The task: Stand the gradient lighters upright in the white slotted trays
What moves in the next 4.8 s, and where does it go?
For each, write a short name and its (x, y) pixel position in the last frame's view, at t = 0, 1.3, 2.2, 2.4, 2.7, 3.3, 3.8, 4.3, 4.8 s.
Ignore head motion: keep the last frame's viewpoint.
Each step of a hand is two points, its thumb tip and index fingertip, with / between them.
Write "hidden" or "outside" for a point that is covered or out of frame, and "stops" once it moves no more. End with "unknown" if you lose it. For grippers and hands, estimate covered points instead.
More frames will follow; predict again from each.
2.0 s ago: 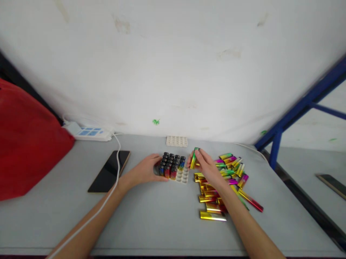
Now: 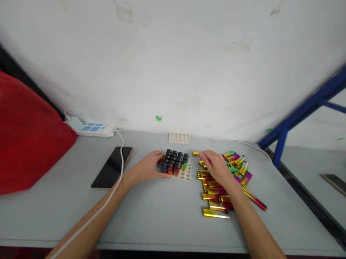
purple-gold lighter: (198, 153) (203, 149) (204, 156) (199, 158) (193, 167) (185, 167) stops
right hand: (197, 156)/(195, 159) (199, 147)/(198, 155) (202, 146)/(195, 157) (195, 155)/(193, 158) (187, 164)/(194, 169) (184, 167)/(192, 170) (205, 160)/(202, 159) (206, 147)/(205, 154) (192, 157)/(200, 167)

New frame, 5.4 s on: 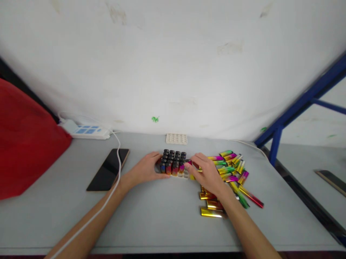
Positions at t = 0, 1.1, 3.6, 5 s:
purple-gold lighter: (191, 168) (182, 170) stops
green-gold lighter: (225, 153) (225, 153) (225, 153) (221, 144)
right hand: (184, 163)/(192, 172) (184, 169)/(189, 171) (192, 151)/(189, 153) (219, 146)/(218, 145)

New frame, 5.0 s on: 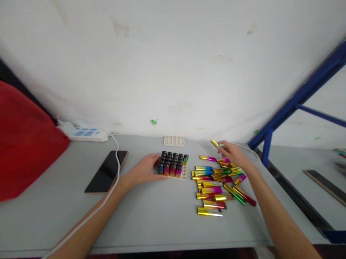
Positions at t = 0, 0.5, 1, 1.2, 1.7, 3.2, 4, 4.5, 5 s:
green-gold lighter: (217, 145) (200, 152) (199, 156) (199, 156) (190, 160) (186, 161) stops
purple-gold lighter: hidden hidden (226, 178) (226, 178) (226, 178) (226, 178) (200, 147) (198, 156) (200, 157)
right hand: (215, 147)/(214, 147) (197, 143)/(195, 151) (194, 148)/(198, 162) (196, 144)/(195, 161) (188, 158)/(188, 158) (225, 179)/(222, 177) (206, 139)/(202, 144) (196, 146)/(193, 158) (197, 146)/(199, 162)

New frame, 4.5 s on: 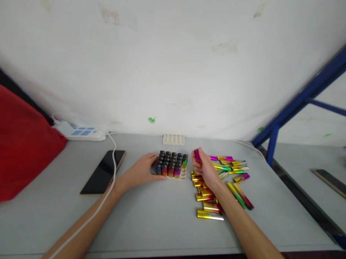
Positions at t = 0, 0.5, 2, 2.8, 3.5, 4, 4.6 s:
purple-gold lighter: (197, 156) (200, 157) (184, 166) stops
silver-gold lighter: (210, 214) (210, 214) (210, 214) (207, 206) (205, 148) (203, 156) (196, 156)
right hand: (196, 146)/(192, 158) (197, 146)/(199, 162) (202, 159)/(204, 166) (218, 211)/(213, 205) (205, 136)/(204, 142) (199, 148)/(203, 162) (194, 155)/(192, 156)

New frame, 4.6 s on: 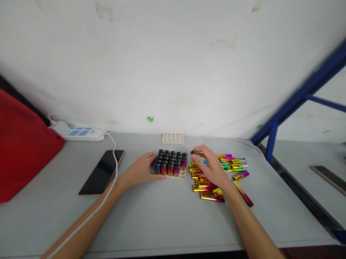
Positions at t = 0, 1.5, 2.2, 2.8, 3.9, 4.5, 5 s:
white slotted tray: (171, 172) (171, 172) (171, 172) (171, 172) (171, 172) (172, 172) (163, 164)
purple-gold lighter: (177, 171) (177, 171) (177, 171) (177, 171) (177, 171) (177, 171) (169, 161)
silver-gold lighter: (195, 155) (184, 167) (184, 167) (184, 167) (184, 167) hidden hidden
purple-gold lighter: hidden (209, 151) (202, 148) (200, 158) (185, 171) (184, 172) (175, 161)
left hand: (165, 178)/(162, 164) (167, 178)/(161, 165) (166, 178)/(161, 166) (166, 178)/(162, 164) (166, 178)/(162, 164) (167, 177)/(161, 164) (159, 168)/(153, 159)
right hand: (193, 154)/(191, 155) (206, 152)/(205, 150) (197, 147)/(195, 151) (192, 153)/(199, 165) (181, 176)/(188, 178) (203, 160)/(201, 159) (177, 145)/(174, 142)

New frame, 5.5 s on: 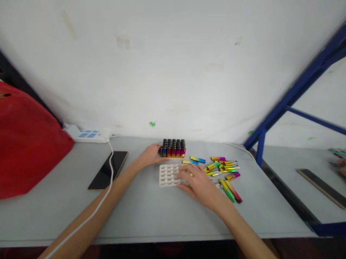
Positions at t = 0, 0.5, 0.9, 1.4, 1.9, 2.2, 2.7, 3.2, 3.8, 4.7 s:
blue-gold lighter: (198, 160) (198, 160) (200, 152) (195, 148) (192, 156) (192, 158) (177, 165) (170, 161) stops
blue-gold lighter: (190, 163) (190, 163) (190, 163) (190, 163) (190, 163) (190, 163) (190, 163) (190, 163) (193, 159) (192, 152)
left hand: (170, 160)/(165, 152) (164, 181)/(161, 164) (164, 192)/(165, 174) (168, 183)/(170, 163) (168, 183)/(168, 166) (168, 185)/(166, 165) (168, 184)/(167, 166) (168, 183)/(167, 168) (166, 180)/(166, 166) (166, 180)/(166, 166)
right hand: (180, 185)/(177, 179) (198, 159)/(195, 158) (197, 153)/(196, 152) (196, 143)/(194, 148) (185, 150)/(191, 163) (186, 155)/(192, 165) (174, 161)/(178, 167) (169, 162)/(170, 163) (195, 161)/(192, 158) (193, 149)/(193, 155)

